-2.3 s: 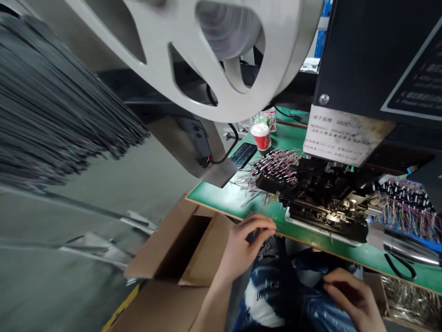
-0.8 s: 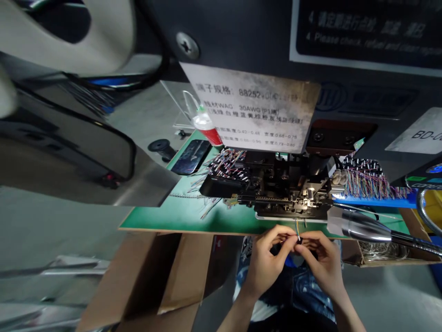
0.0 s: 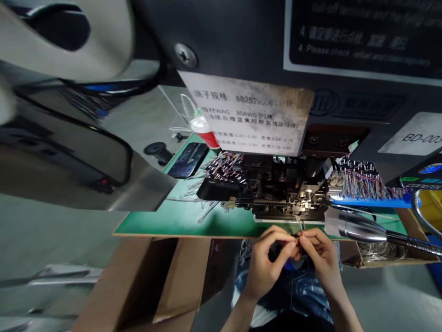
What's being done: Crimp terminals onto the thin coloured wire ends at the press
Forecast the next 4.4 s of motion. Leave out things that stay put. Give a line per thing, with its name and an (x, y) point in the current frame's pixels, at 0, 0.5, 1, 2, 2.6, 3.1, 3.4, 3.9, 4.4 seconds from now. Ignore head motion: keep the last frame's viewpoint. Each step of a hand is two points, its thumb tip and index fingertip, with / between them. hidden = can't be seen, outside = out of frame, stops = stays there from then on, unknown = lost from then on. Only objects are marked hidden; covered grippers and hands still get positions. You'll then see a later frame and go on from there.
grey cable with thin coloured wire ends: (300, 235) (297, 244) (294, 246) (294, 253) (299, 241) (300, 235) stops
left hand: (293, 241)/(297, 246) (298, 242)/(294, 245) (293, 239)/(287, 246) (292, 250)/(290, 261) (292, 234)/(292, 246) (295, 238)/(295, 247) (297, 244)/(298, 237) (300, 250)/(303, 251) (298, 250)/(301, 252)
right hand: (300, 237)/(296, 238) (295, 245)/(291, 245) (291, 254)/(290, 251) (294, 258)/(286, 254) (297, 243)/(293, 237) (298, 242)/(295, 235) (300, 239)/(299, 234) (308, 233)/(302, 227) (302, 228)/(298, 223)

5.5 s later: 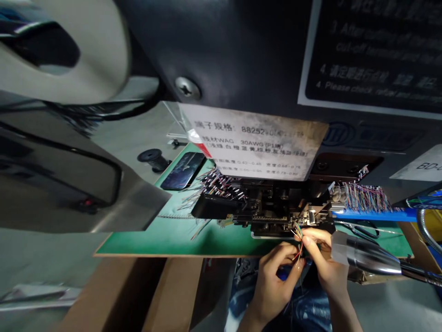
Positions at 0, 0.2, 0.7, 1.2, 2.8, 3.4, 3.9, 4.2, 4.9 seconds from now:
left hand: (301, 259)/(306, 258) (300, 259)/(305, 258) (299, 260)/(304, 258) (299, 260)/(303, 257) (296, 256)/(301, 258) (297, 268)/(294, 275) (293, 255)/(300, 254) stops
right hand: (302, 237)/(298, 234) (303, 236)/(301, 231) (303, 237)/(300, 231) (303, 235)/(301, 230) (300, 234)/(294, 233) (299, 245)/(294, 248) (302, 235)/(296, 233) stops

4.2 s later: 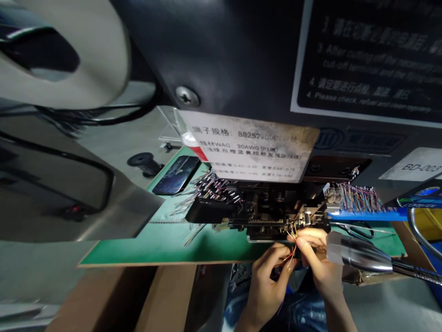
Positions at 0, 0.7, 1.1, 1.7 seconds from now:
grey cable with thin coloured wire ends: (294, 246) (294, 247) (294, 247) (297, 255)
left hand: (291, 257)/(299, 258) (291, 258)/(297, 258) (291, 259)/(298, 257) (295, 273)/(295, 279)
right hand: (298, 238)/(292, 236) (297, 237)/(292, 235) (296, 236)/(292, 233) (299, 245)/(295, 248)

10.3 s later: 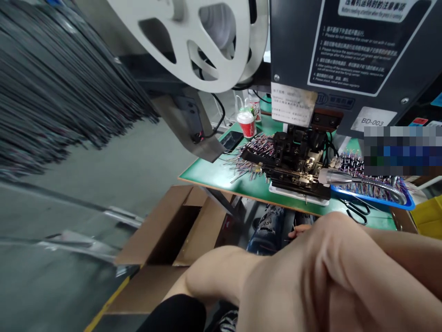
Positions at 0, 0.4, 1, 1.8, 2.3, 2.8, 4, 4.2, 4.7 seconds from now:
grey cable with thin coloured wire ends: hidden hidden (299, 214) (292, 198) (298, 198) (298, 193) stops

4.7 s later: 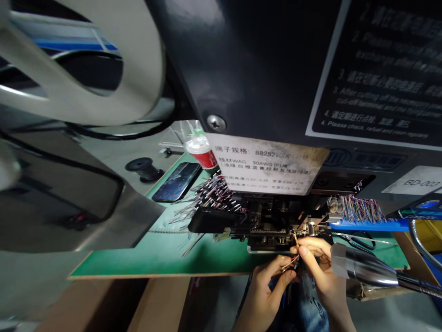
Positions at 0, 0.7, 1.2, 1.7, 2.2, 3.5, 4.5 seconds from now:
grey cable with thin coloured wire ends: (298, 255) (298, 262) (299, 257) (298, 256) (297, 265) (297, 267) (296, 257)
left hand: (293, 270)/(298, 265) (289, 276)/(296, 279) (291, 267)/(298, 272) (290, 268)/(297, 273) (284, 280)/(293, 283) (282, 281)/(289, 289) (284, 265)/(296, 266)
right hand: (302, 246)/(294, 244) (301, 255)/(298, 258) (302, 247)/(299, 244) (300, 247)/(297, 244) (300, 257)/(299, 261) (300, 259)/(297, 264) (299, 245)/(295, 244)

